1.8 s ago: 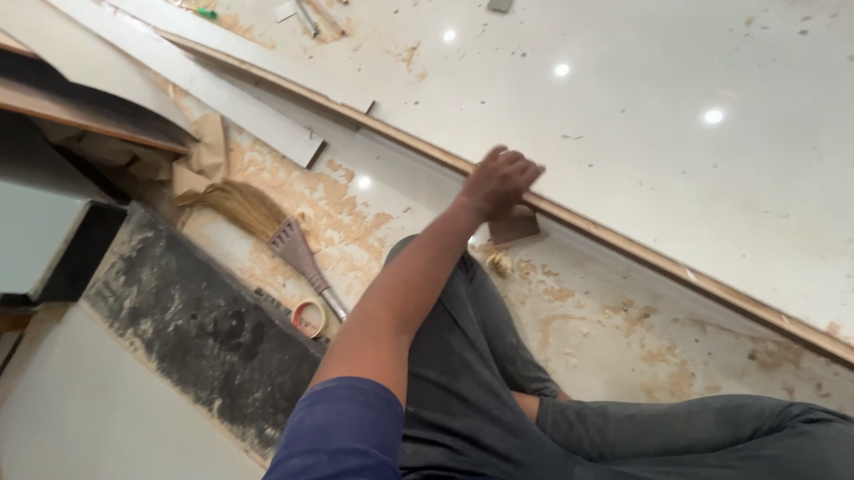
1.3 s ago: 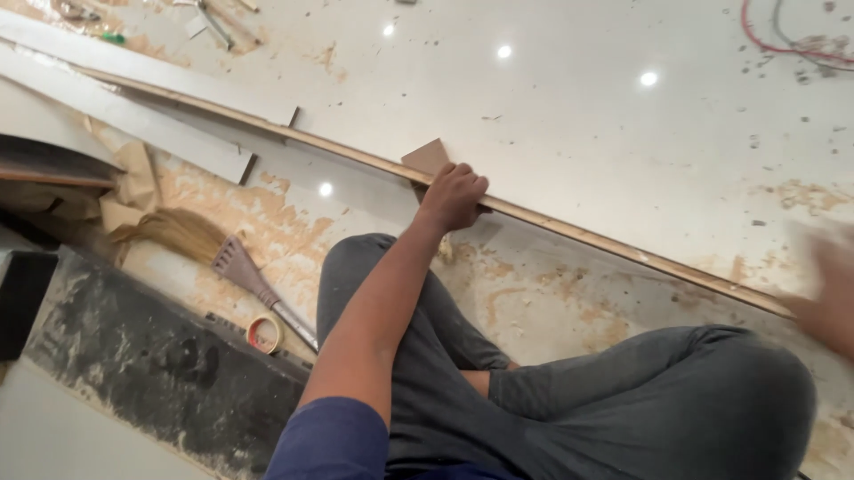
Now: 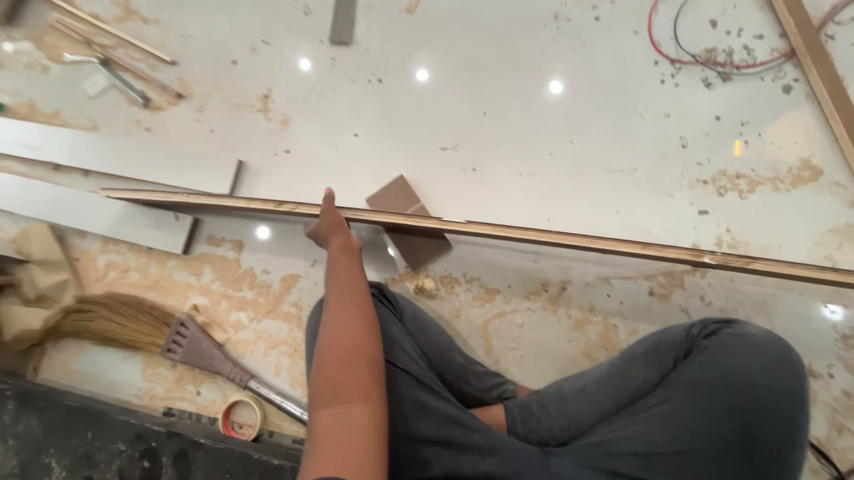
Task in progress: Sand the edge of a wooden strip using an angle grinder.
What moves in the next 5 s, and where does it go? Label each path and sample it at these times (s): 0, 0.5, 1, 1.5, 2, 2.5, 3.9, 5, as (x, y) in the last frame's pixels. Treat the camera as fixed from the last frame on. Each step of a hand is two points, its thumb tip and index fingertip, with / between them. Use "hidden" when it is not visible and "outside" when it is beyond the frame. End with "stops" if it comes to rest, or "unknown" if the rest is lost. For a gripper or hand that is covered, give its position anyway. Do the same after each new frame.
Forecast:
long wooden strip: (587, 243) (603, 254) (658, 245) (790, 242) (830, 224) outside (643, 193) (766, 162)
small brown wooden block: (407, 221) (407, 221) (407, 221) (407, 221) (407, 221) hidden (497, 167) (532, 167)
left hand: (324, 194)/(311, 229) (346, 199)/(323, 220) (389, 221)/(384, 188) (634, 199)/(641, 149) (637, 234)/(629, 172) outside/(795, 150) (508, 214)/(464, 197) (548, 169)/(524, 159)

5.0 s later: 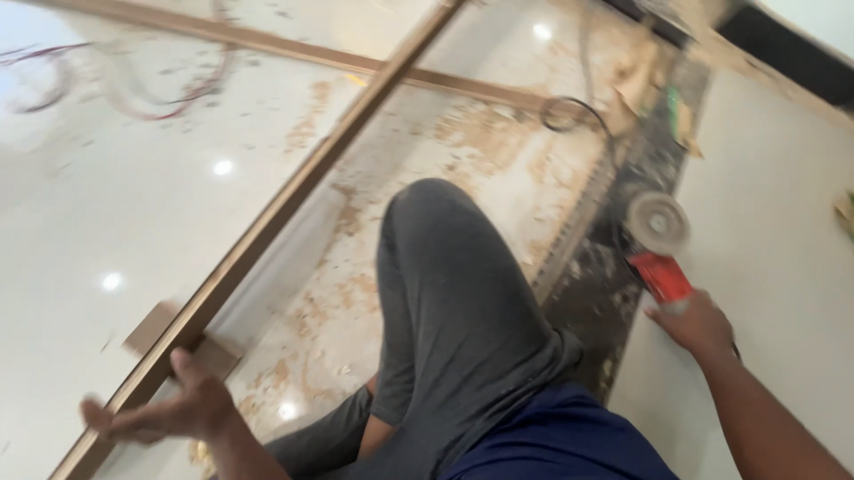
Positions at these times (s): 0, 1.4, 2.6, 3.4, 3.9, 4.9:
long wooden strip: (300, 187) (284, 232) (284, 232) (258, 288) (249, 291) (245, 285)
red and grey angle grinder: (663, 276) outside outside outside outside outside
left hand: (176, 367)/(104, 424) (324, 401)/(313, 371) (347, 389)/(278, 373) (163, 473)/outside (156, 463)/(129, 470) (152, 462)/(118, 471)
right hand: (642, 311)/(685, 300) (283, 363)/(240, 348) (271, 378)/(256, 354) outside/(155, 476) outside outside

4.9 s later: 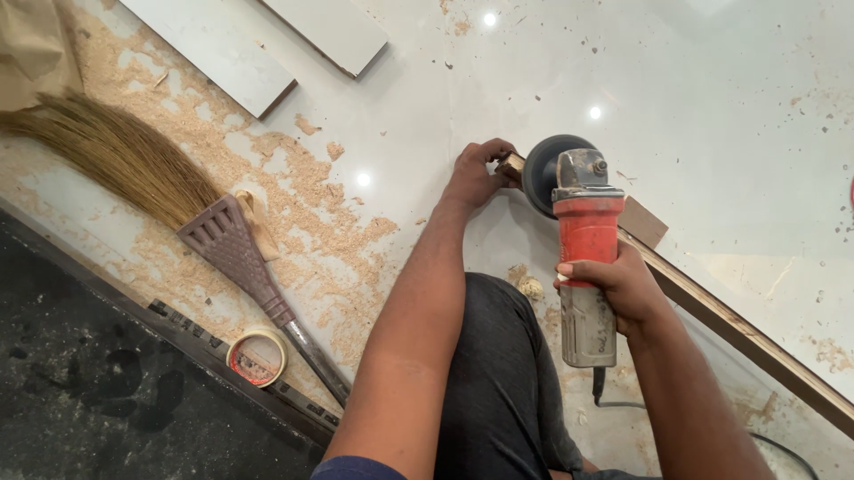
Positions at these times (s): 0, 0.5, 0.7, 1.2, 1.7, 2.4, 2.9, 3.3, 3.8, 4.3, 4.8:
long wooden strip: (687, 292) (691, 300) (692, 296) (699, 295) (702, 295) (720, 306) (725, 306) (724, 304) (727, 316) (732, 318) (769, 348)
red and grey angle grinder: (588, 244) (582, 238) (577, 234) (587, 241) (605, 255) (636, 276) (658, 295) (664, 299) (671, 308) (685, 333) (722, 371)
right hand: (564, 267)/(571, 245) (560, 261)/(567, 242) (555, 257)/(562, 240) (563, 265)/(571, 246) (581, 274)/(587, 260) (611, 295)/(617, 285) (634, 316)/(638, 308) (639, 318)/(642, 306) (647, 325)/(650, 314) (659, 350)/(664, 339) (694, 385)/(696, 377)

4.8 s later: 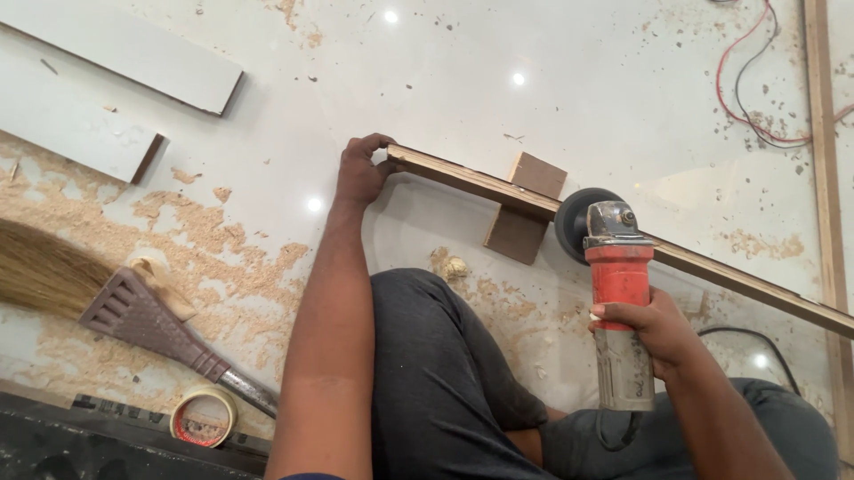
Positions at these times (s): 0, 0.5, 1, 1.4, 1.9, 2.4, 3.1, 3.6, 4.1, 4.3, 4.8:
long wooden strip: (663, 252) (607, 228) (614, 228) (592, 218) (591, 219) (597, 226) (581, 219) (587, 225) (592, 227) (598, 229) (608, 235)
red and grey angle grinder: (621, 288) (669, 318) (549, 237) (461, 191) (476, 204) (483, 203) (469, 202) (480, 212) (509, 230) (523, 242) (561, 273)
left hand: (400, 168)/(392, 145) (402, 165)/(396, 146) (396, 158)/(392, 140) (406, 149)/(404, 137) (405, 153)/(405, 136) (403, 157)/(402, 138) (396, 151)/(398, 135) (400, 153)/(400, 137) (405, 158)/(399, 138) (405, 158)/(399, 139) (395, 160)/(389, 140)
right hand: (600, 308)/(603, 299) (648, 332)/(642, 325) (532, 265)/(537, 247) (444, 225)/(454, 201) (455, 234)/(466, 211) (464, 235)/(472, 216) (450, 232)/(459, 208) (460, 240)/(467, 217) (492, 258)/(498, 243) (505, 269)/(512, 256) (541, 294)/(544, 280)

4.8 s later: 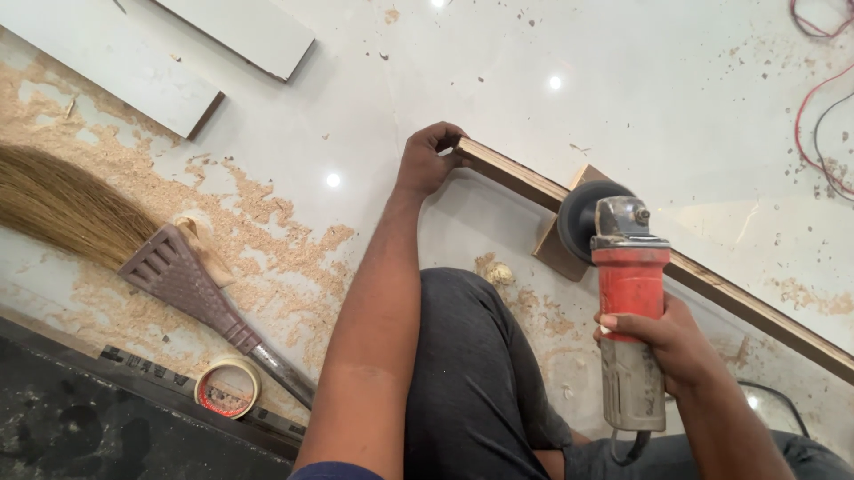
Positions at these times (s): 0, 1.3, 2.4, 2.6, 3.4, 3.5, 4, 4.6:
long wooden strip: (681, 267) (636, 246) (681, 272) (703, 286) (673, 273) (679, 276) (684, 282) (733, 311)
red and grey angle grinder: (630, 297) (557, 240) (633, 302) (654, 322) (584, 270) (578, 270) (637, 307) (682, 349)
left hand: (467, 160)/(465, 140) (457, 156)/(458, 143) (458, 164)/(456, 149) (459, 166)/(458, 151) (450, 166)/(455, 157) stops
right hand: (607, 316)/(608, 302) (535, 266)/(539, 248) (610, 320)/(614, 308) (630, 335)/(635, 319) (566, 293)/(573, 270) (561, 290)/(568, 268) (611, 320)/(619, 306) (658, 354)/(656, 346)

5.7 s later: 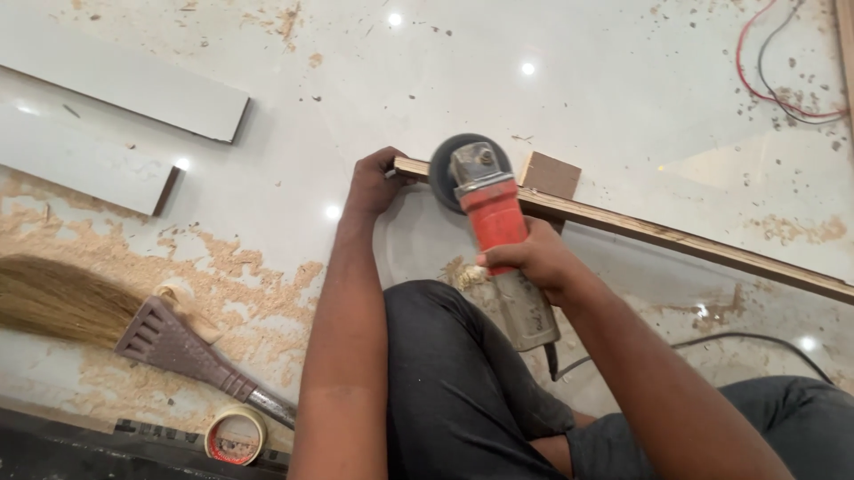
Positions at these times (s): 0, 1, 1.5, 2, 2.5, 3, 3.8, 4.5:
long wooden strip: (627, 225) (672, 244) (669, 243) (732, 273) (669, 248) (688, 253) (679, 257) (627, 232)
red and grey angle grinder: (499, 233) (629, 290) (567, 262) (689, 320) (538, 259) (617, 291) (640, 324) (471, 227)
right hand: (482, 261)/(489, 236) (606, 312)/(612, 294) (545, 288)/(552, 268) (659, 332)/(666, 318) (522, 287)/(535, 264) (593, 312)/(598, 294) (618, 336)/(620, 319) (456, 257)/(462, 234)

